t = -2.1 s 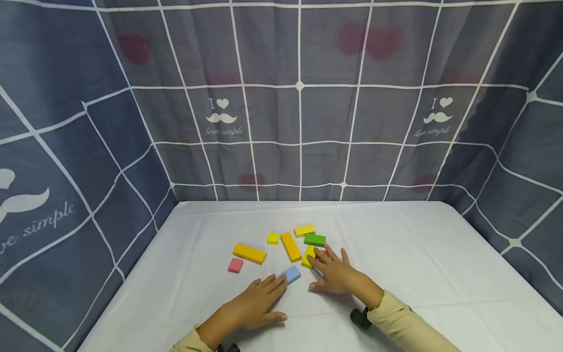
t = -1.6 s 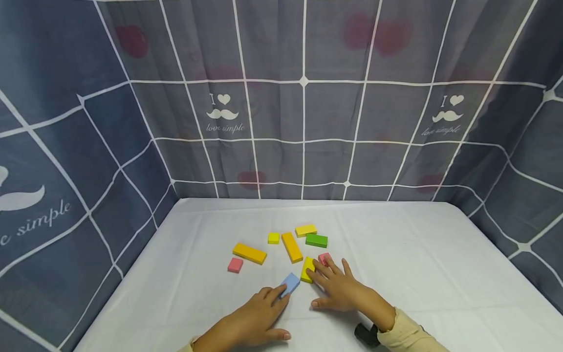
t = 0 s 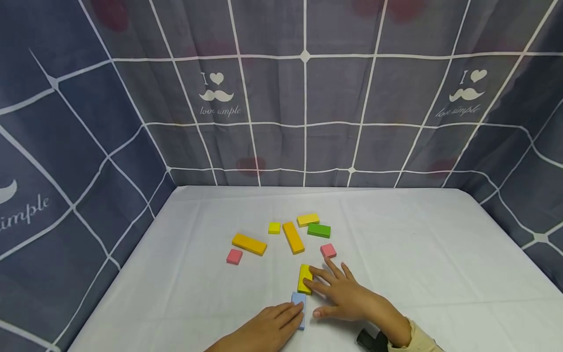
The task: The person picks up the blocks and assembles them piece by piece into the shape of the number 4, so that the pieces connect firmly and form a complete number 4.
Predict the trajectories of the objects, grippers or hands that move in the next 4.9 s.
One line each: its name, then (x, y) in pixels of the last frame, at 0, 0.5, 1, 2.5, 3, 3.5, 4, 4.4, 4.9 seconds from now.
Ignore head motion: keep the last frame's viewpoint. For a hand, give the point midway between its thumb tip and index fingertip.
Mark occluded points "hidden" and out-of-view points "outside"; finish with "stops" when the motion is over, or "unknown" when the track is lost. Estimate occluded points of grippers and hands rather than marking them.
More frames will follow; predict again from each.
light blue rectangular block: (298, 310) (301, 322) (300, 325) (302, 336) stops
yellow rectangular block: (305, 279) (304, 288) hidden hidden (301, 303) stops

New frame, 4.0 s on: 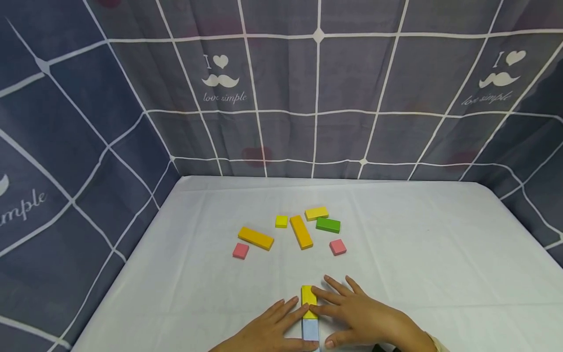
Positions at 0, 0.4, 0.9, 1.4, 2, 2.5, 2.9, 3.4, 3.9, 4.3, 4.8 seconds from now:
small pink square block: (338, 246) (338, 246) (338, 246) (338, 246) (338, 246) (336, 248) (325, 258) (313, 271) (310, 274) stops
right hand: (312, 331) (314, 331) (314, 327) (317, 305) (330, 265) (336, 266) (327, 276) (320, 285) (314, 292) (311, 295) (310, 296)

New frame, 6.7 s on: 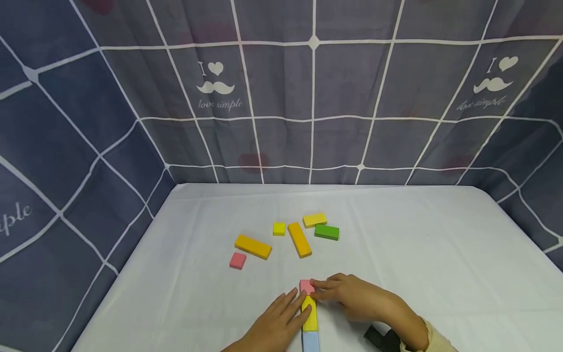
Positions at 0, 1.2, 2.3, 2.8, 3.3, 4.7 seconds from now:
green rectangular block: (326, 232) (326, 232) (330, 243) (332, 247) (332, 250) (335, 279)
right hand: (324, 301) (323, 252) (331, 269) (332, 274) (333, 277) (333, 308)

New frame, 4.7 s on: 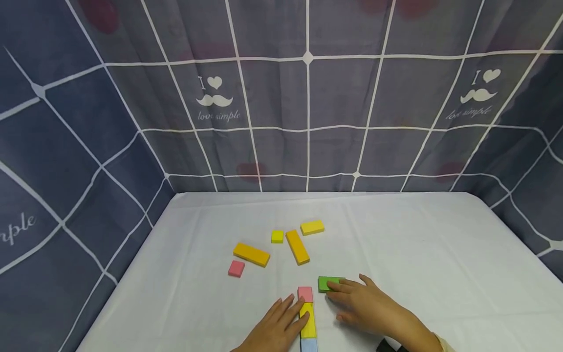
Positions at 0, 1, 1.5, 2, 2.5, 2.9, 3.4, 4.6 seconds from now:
right hand: (330, 313) (321, 320) (318, 319) (315, 328) (316, 333) (313, 339) (311, 342) (313, 344)

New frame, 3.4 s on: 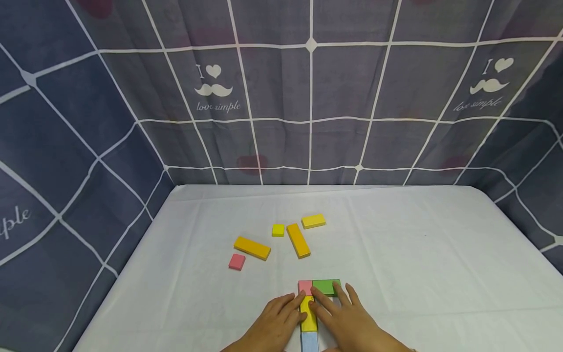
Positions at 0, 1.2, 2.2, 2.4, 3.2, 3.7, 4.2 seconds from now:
left hand: (306, 349) (308, 348) (307, 349) (307, 345) (287, 282) (296, 249) (303, 247)

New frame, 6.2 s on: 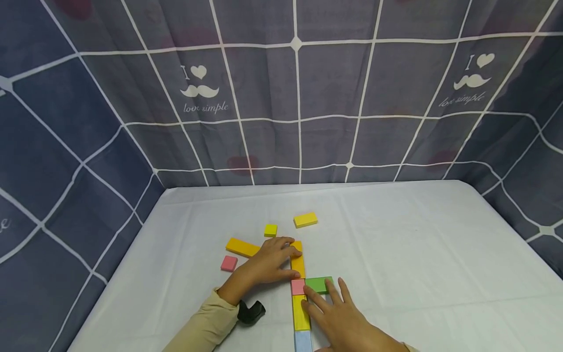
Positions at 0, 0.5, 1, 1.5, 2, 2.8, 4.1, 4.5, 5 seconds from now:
pale yellow rectangular block: (305, 220) (305, 220) (305, 220) (305, 220) (305, 220) (309, 221) (273, 243) (270, 261) (272, 276)

